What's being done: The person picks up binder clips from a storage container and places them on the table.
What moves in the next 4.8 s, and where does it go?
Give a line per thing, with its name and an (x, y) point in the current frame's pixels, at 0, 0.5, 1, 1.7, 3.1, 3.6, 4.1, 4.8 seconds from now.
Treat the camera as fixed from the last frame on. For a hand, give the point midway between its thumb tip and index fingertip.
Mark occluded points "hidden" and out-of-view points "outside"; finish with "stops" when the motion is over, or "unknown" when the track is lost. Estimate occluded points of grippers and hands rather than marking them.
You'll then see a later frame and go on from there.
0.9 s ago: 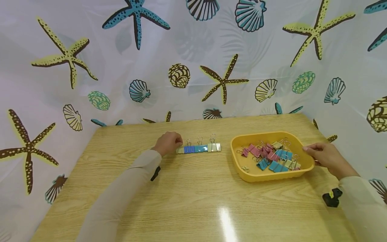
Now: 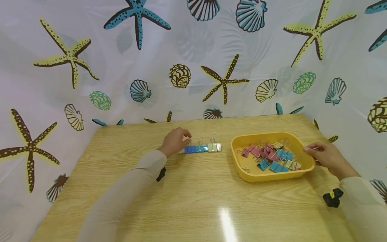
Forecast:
large blue binder clip: (276, 167) (276, 167) (276, 167) (276, 167) (276, 167) (277, 169) (282, 163) (270, 159)
left hand: (192, 139) (199, 138) (234, 146) (266, 159) (288, 159) (283, 158) (283, 154) (270, 149)

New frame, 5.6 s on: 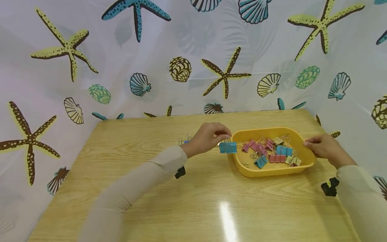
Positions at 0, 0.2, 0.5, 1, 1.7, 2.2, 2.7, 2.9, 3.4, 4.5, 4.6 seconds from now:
large blue binder clip: (228, 147) (217, 145) (197, 142) (174, 144) (169, 145) stops
left hand: (229, 136) (219, 135) (200, 133) (178, 134) (173, 134) (174, 133) (174, 132) (174, 132) (174, 131) (221, 133) (229, 135)

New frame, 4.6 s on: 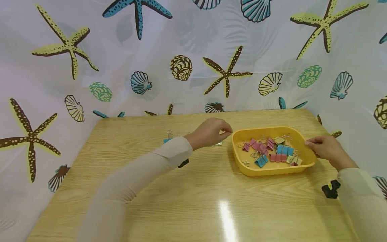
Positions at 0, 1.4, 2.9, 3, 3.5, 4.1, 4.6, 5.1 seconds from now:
medium blue binder clip: (262, 161) (262, 161) (261, 163) (261, 163) (262, 157) (226, 138) (191, 142) (164, 143)
left hand: (230, 134) (259, 146) (266, 147) (266, 147) (258, 145) (228, 128) (195, 132) (169, 133)

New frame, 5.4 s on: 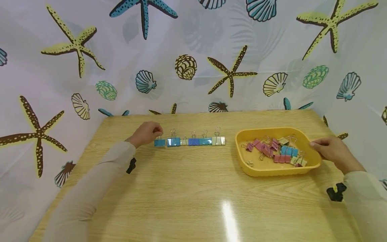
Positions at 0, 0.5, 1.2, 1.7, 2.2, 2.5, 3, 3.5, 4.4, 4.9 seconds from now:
left hand: (165, 133) (164, 133) (165, 133) (166, 134) (165, 131) (181, 131) (221, 136) (258, 132) (284, 147) (284, 148)

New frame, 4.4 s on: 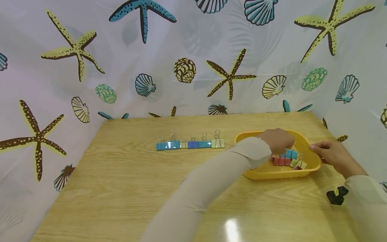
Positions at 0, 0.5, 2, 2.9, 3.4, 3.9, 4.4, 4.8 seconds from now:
pink binder clip: (284, 161) (284, 161) hidden (280, 165) (256, 163) (227, 156) (193, 155) (173, 156)
left hand: (283, 150) (283, 151) (292, 158) (282, 156) (259, 154) (230, 146) (196, 145) (176, 146)

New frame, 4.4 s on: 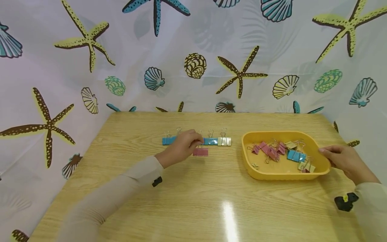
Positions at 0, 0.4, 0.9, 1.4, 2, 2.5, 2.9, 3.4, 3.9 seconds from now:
pink binder clip: (200, 152) (180, 152) (158, 146) (154, 141) (156, 141) stops
left hand: (203, 142) (183, 142) (162, 136) (157, 132) (160, 131) (161, 130) (161, 130) (163, 129) (200, 129)

